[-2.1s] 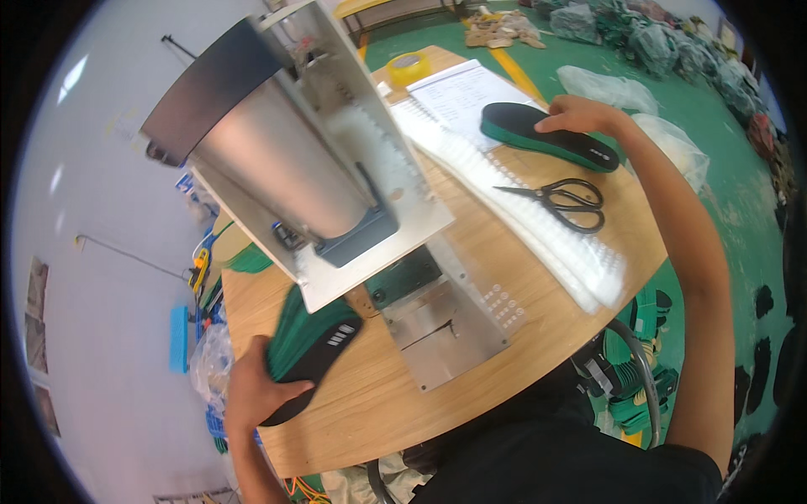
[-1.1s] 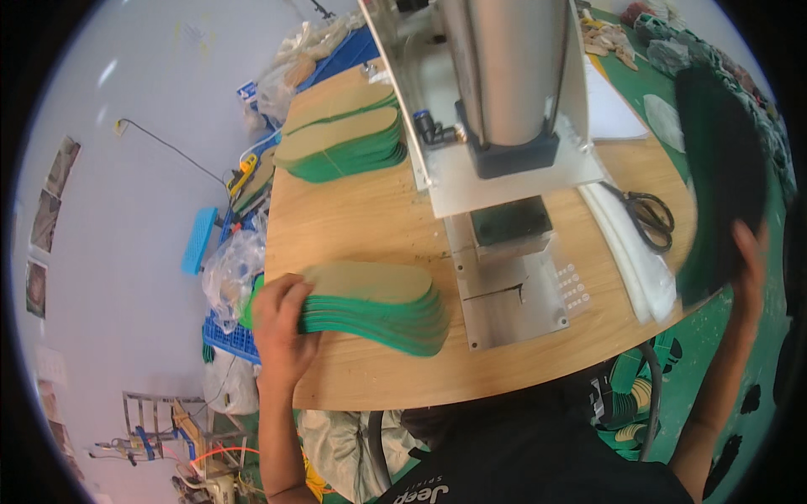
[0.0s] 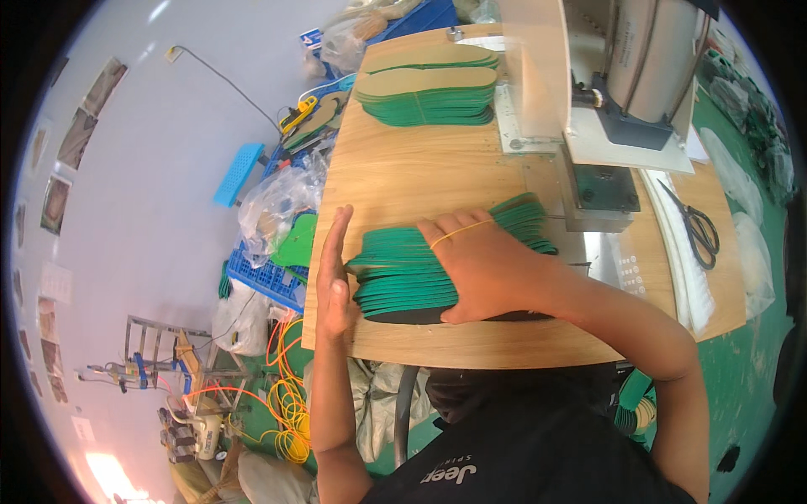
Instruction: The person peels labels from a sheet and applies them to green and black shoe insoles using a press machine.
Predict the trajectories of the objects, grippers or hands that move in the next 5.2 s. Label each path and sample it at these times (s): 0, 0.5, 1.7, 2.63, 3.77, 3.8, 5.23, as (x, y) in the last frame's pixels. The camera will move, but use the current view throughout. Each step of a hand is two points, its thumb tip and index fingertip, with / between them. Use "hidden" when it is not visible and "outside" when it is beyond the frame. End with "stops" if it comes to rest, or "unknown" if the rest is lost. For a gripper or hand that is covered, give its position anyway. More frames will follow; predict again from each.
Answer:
stack of printed green and black insoles: (422, 249) (418, 256) (564, 347) (478, 191) (731, 392) (724, 404) hidden
stack of printed green and black insoles: (422, 290) (419, 293) (548, 396) (457, 268) (731, 383) (724, 395) hidden
stack of green and black insoles: (429, 112) (429, 112) hidden hidden hidden hidden (418, 207)
rubber-banded bundle of insoles: (425, 87) (425, 87) hidden hidden hidden hidden (387, 213)
yellow rubber band: (459, 231) (448, 233) (469, 321) (496, 353) hidden hidden hidden
left hand: (317, 283)/(320, 217) (378, 313)/(382, 249) (395, 328)/(383, 328) (497, 371)/(423, 275) (375, 89)/(370, 72) (377, 89)/(372, 71) (416, 265)/(361, 215)
right hand: (451, 307)/(430, 219) (440, 310)/(416, 227) (549, 419)/(550, 317) (511, 325)/(538, 195) (732, 380)/(745, 384) (726, 390)/(740, 396) (438, 296)/(455, 244)

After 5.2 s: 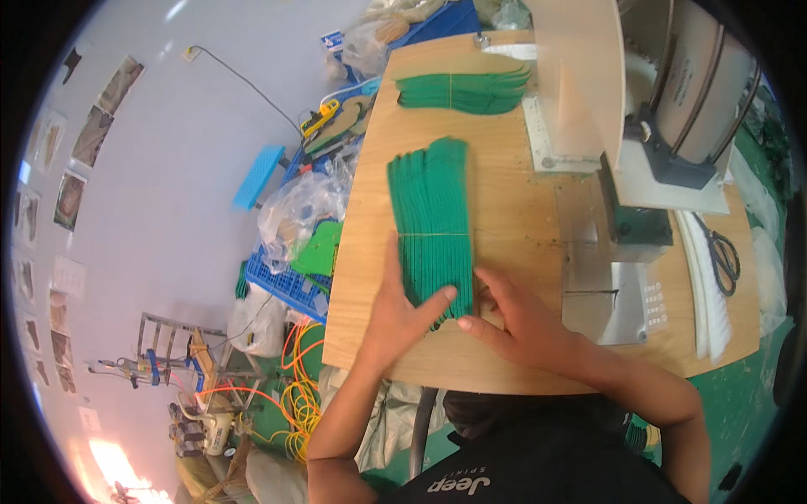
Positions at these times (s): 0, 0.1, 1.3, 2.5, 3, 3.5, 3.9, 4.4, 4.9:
stack of green and black insoles: (450, 227) (459, 232) (478, 226) (570, 345) (557, 335) (554, 335) (562, 335) (559, 327) (567, 333)
rubber-banded bundle of insoles: (419, 233) (423, 237) (439, 229) (366, 183) stops
left hand: (447, 288)/(390, 232) (449, 298)/(392, 233) (438, 272)/(404, 200) (512, 366)/(531, 311) (496, 360)/(509, 280) (500, 357)/(502, 297) (494, 363)/(497, 304) (497, 348)/(492, 293) (482, 365)/(464, 277)
right hand: (468, 321)/(487, 268) (466, 319)/(485, 268) (483, 282)/(496, 226) (593, 378)/(614, 312) (598, 369)/(613, 310) (603, 362)/(619, 308) (608, 363)/(630, 303) (623, 359)/(642, 300) (619, 373)/(642, 295)

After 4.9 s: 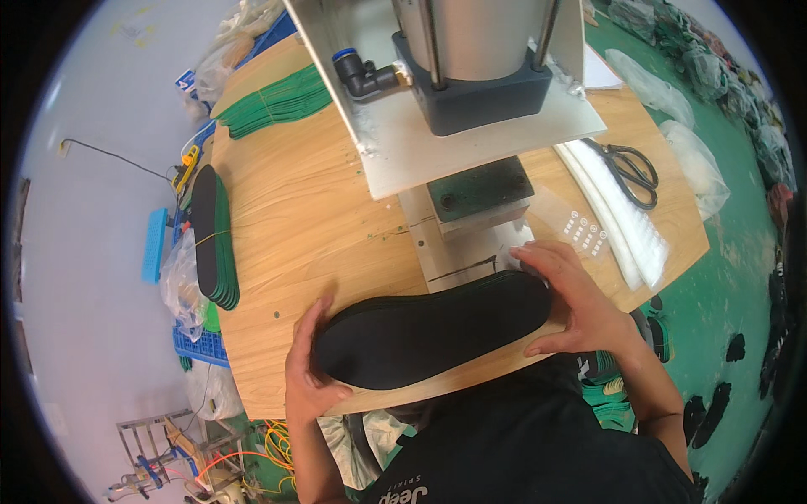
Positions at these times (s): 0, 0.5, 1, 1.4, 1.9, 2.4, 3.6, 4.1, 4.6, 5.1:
stack of green and black insoles: (435, 331) (433, 329) (435, 328) (415, 284) (394, 258) (387, 256) (398, 259) stops
black scissors: (624, 168) (624, 168) (624, 168) (624, 168) (624, 168) (624, 168) (624, 168) (623, 159) (660, 163) (636, 331)
short clear label sheet: (584, 233) (584, 233) (584, 233) (584, 233) (584, 233) (553, 217) (549, 249) (515, 289) (510, 298) (514, 296)
left hand: (360, 390)/(318, 302) (374, 390)/(341, 315) (367, 376)/(324, 298) (346, 337)/(297, 260) (335, 309)/(293, 226) (338, 310)/(287, 224) (514, 334)/(524, 307) (546, 302)/(550, 303) (536, 300)/(544, 301) (537, 296)/(547, 295)
right hand: (527, 347)/(524, 254) (526, 342)/(518, 265) (534, 331)/(534, 249) (513, 278)/(514, 217) (500, 255)/(503, 205) (547, 230)/(554, 186) (579, 211)/(581, 205) (631, 185)/(632, 165) (655, 204)/(660, 182) (638, 383)/(622, 335)

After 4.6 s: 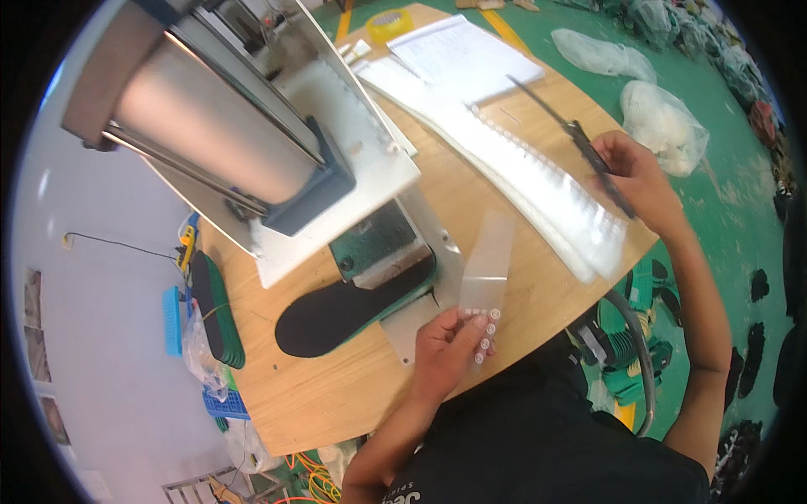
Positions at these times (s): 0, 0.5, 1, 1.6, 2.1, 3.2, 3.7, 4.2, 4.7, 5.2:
black scissors: (584, 145) (587, 329) (568, 340) (565, 344) (625, 363) (568, 187) stops
short clear label sheet: (480, 315) (481, 313) (492, 323) (498, 340) (493, 350) (457, 363) (443, 303) (438, 288) (439, 282) (443, 283)
left hand: (480, 318)/(491, 316) (476, 315)/(488, 312) (484, 320)/(496, 321) (492, 327)/(503, 329) (517, 340)/(521, 337) (413, 355)/(434, 336) (377, 320)/(347, 267) (390, 323)/(356, 267) stops
right hand: (591, 190)/(595, 164) (600, 381)/(584, 332) (576, 388)/(570, 340) (572, 392)/(575, 346) (624, 403)/(638, 355) (460, 367)/(479, 374) (446, 301)/(458, 327) (438, 289)/(448, 316) (434, 279)/(444, 304) (439, 282)/(448, 307)

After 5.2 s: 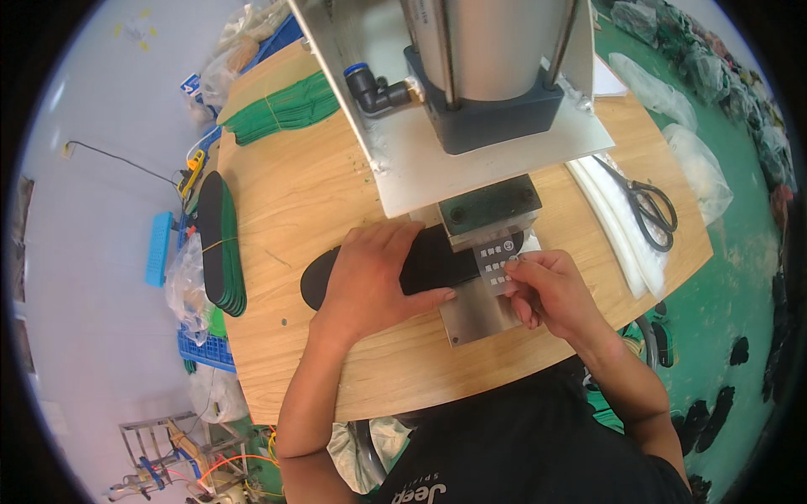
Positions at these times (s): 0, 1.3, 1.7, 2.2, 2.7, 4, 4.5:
short clear label sheet: (498, 265) (497, 264) (573, 261) (498, 256) (495, 259) (519, 264) (487, 256)
left hand: (443, 293)/(418, 225) (436, 294)/(423, 244) (394, 272)/(398, 262) (371, 278)/(376, 276) (439, 292)/(419, 233) (414, 283)/(403, 234) (432, 290)/(412, 221)
right hand: (510, 262)/(513, 290) (515, 264)/(512, 290) (578, 279)/(567, 304) (515, 264)/(518, 289) (511, 258)/(511, 285) (523, 246)/(519, 275) (511, 275)/(508, 257)

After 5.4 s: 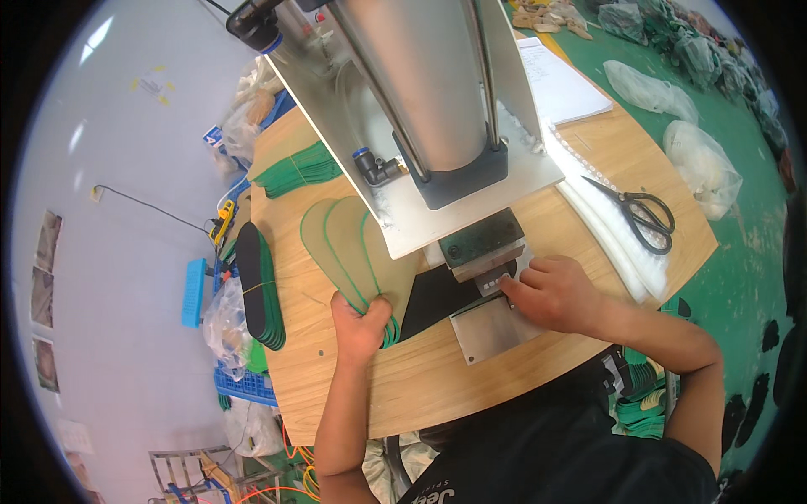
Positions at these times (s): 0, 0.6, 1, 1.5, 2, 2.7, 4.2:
black scissors: (637, 213) (637, 213) (637, 213) (637, 213) (637, 213) (637, 213) (633, 273)
long clear label strip: hidden hidden hidden hidden (590, 159) (599, 88) (554, 336)
left hand: (378, 296)/(382, 294) (380, 301)/(382, 303) (383, 300)/(385, 304) (376, 295)/(379, 291) (440, 308)/(383, 233) (468, 406)/(462, 331) (529, 346)/(530, 333)
right hand: (525, 297)/(511, 280) (528, 312)/(499, 281) (532, 305)/(501, 276) (574, 330)/(567, 285) (571, 136)/(578, 130) (557, 122)/(561, 125) (574, 327)/(591, 294)

